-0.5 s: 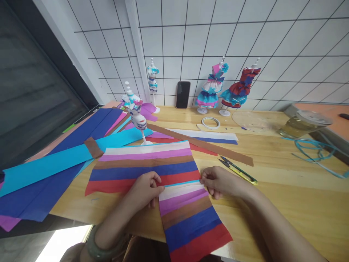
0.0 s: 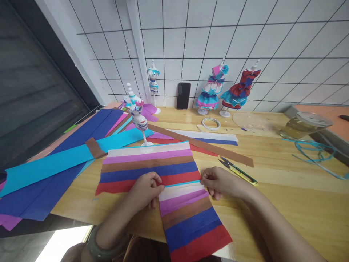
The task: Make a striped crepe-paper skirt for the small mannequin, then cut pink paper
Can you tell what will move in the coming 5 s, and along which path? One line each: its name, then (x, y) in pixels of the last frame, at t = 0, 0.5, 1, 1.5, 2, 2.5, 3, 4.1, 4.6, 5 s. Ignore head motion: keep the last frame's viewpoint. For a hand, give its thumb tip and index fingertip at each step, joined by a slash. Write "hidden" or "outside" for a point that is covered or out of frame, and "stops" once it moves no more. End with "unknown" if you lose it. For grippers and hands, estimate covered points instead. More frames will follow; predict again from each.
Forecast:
small striped crepe-paper sheet: (192, 220) (191, 220) (191, 214) (188, 201) (197, 186) (198, 178) (196, 183) (172, 173) (149, 145) (142, 139)
large striped crepe-paper sheet: (148, 166) (148, 166) (148, 166) (150, 168) (151, 168) (153, 166) (140, 171) stops
left hand: (165, 186)/(161, 184) (164, 180)/(161, 185) (164, 184)/(162, 184) (155, 155)/(159, 149) (156, 149)/(160, 144) (155, 148)/(159, 145) (168, 154)/(169, 146) (164, 154)/(165, 153) (136, 138)/(134, 139) (131, 132)/(129, 129)
right hand: (202, 183)/(207, 188) (201, 183)/(207, 187) (203, 177)/(210, 183) (212, 173)/(218, 179) (219, 164)/(227, 172) (215, 150)/(214, 158) (209, 156)/(209, 157) (163, 147)/(162, 150) (166, 125)/(171, 127) (160, 126)/(166, 130)

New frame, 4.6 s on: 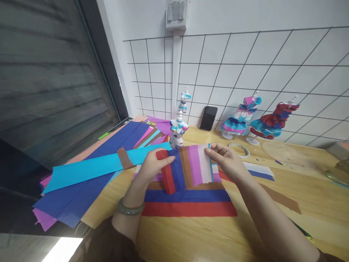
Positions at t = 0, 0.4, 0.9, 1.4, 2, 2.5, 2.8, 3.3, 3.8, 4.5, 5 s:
small striped crepe-paper sheet: (187, 167) (179, 159) (179, 158) (177, 161) (177, 165) (177, 166) (176, 166) (176, 166) (176, 165) (177, 159) (182, 159)
small white mannequin with paper scraps: (177, 135) (177, 135) (177, 135) (182, 140) (182, 151) (183, 150) (183, 150) (182, 150) (182, 148) (176, 139) (176, 139)
left hand: (175, 158)/(170, 158) (170, 151)/(167, 147) (170, 148)/(168, 146) (170, 150)/(169, 146) (174, 152)/(172, 148) (174, 151)/(172, 141) (174, 151)/(173, 143) (174, 151)/(173, 144) (174, 150)/(172, 143) (166, 145)/(165, 143) (173, 151)/(168, 141)
right hand: (206, 150)/(207, 151) (200, 150)/(202, 153) (198, 146)/(197, 149) (188, 143)/(186, 144) (178, 152)/(176, 149) (178, 152)/(177, 149) (177, 151)/(177, 149) (176, 152)/(176, 148) (177, 149)/(176, 148) (189, 143)/(188, 145) (199, 148)/(198, 150)

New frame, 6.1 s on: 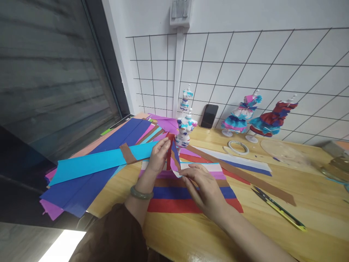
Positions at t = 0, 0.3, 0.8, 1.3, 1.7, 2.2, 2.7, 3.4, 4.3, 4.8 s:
small striped crepe-paper sheet: (174, 158) (173, 161) (171, 167) (171, 168) (169, 172) (195, 176) (192, 190) (191, 191) (183, 193) (184, 197)
large striped crepe-paper sheet: (182, 189) (182, 189) (182, 189) (182, 189) (182, 189) (182, 189) (182, 189) (182, 189) (187, 165) (193, 172)
small white mannequin with paper scraps: (184, 132) (184, 132) (175, 133) (166, 132) (161, 131) (159, 130) (156, 130) (175, 135) (183, 140) (178, 135)
left hand: (170, 141)/(172, 137) (171, 139)/(173, 134) (177, 144)/(172, 136) (171, 142)/(165, 134) (165, 140)/(160, 136) (163, 140)/(160, 135) (158, 138)/(156, 136) (175, 146)/(170, 137) (180, 148)/(177, 141) (178, 146)/(172, 139)
right hand: (185, 178)/(179, 177) (180, 180)/(174, 179) (177, 186)/(167, 186) (175, 191)/(164, 191) (173, 196)/(163, 198) (216, 168)/(213, 166) (204, 169)/(205, 172) (202, 170)/(204, 174) (193, 168)/(190, 172) (192, 175)/(189, 179)

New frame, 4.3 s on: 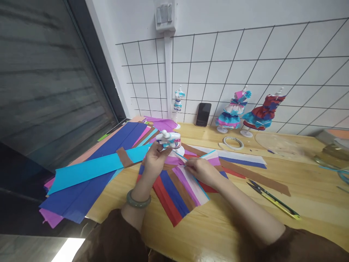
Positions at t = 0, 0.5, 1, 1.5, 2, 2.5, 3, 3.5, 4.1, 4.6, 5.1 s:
small striped crepe-paper sheet: (180, 192) (180, 195) (254, 186) (273, 177) (225, 212) (218, 199) (224, 202) (224, 203) (223, 207) (210, 210) (212, 216)
large striped crepe-paper sheet: (181, 164) (187, 171) (279, 173) (265, 169) stops
small white mannequin with paper scraps: (170, 140) (163, 137) (145, 128) (159, 130) (171, 135) (174, 138) (174, 138) (176, 138) (176, 139) (177, 140) (180, 145)
left hand: (172, 149)/(169, 142) (170, 146)/(164, 140) (153, 138)/(149, 136) (162, 142)/(159, 137) (171, 145)/(169, 143) (171, 146)/(172, 144) (172, 145)/(172, 144) (172, 146)/(173, 144) (171, 146)/(171, 143) (172, 146)/(174, 147) (172, 147)/(183, 156)
right hand: (188, 167)/(186, 171) (187, 174)/(184, 178) (263, 160)/(273, 167) (287, 155)/(290, 160) (238, 223)/(218, 223) (233, 171)/(235, 178) (237, 180)/(238, 186) (239, 174)/(237, 178) (199, 179)/(200, 181) (194, 178)/(191, 183) (192, 172)/(194, 179)

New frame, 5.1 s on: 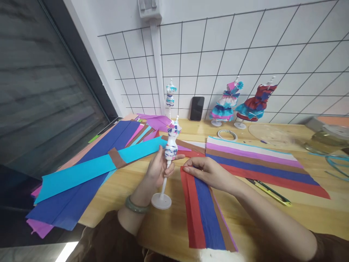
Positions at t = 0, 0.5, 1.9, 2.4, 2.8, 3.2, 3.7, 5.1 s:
small striped crepe-paper sheet: (206, 213) (201, 205) (191, 197) (191, 197) (191, 197) (191, 197) (191, 198) (190, 195)
small white mannequin with paper scraps: (172, 142) (177, 144) (185, 141) (186, 141) (186, 141) (186, 141) (188, 141) (185, 140)
left hand: (163, 145)/(176, 153) (179, 165)/(179, 160) (186, 162)/(187, 155) (185, 161)/(187, 154) (186, 161)/(187, 153) (185, 161)/(187, 153) (184, 161)/(187, 152) (185, 159)/(185, 152)
right hand: (185, 169)/(187, 176) (185, 164)/(184, 171) (186, 160)/(189, 160) (185, 159)/(188, 160) (186, 160)/(188, 161) (186, 160)/(189, 161) (185, 159)/(190, 161) (187, 163)/(182, 163)

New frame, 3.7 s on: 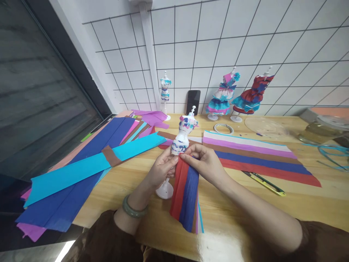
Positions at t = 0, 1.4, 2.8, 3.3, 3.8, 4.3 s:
right hand: (180, 155)/(185, 157) (182, 158)/(178, 159) (182, 157)/(181, 158) (182, 157)/(183, 159) (181, 158)/(182, 158) (181, 159)/(180, 160)

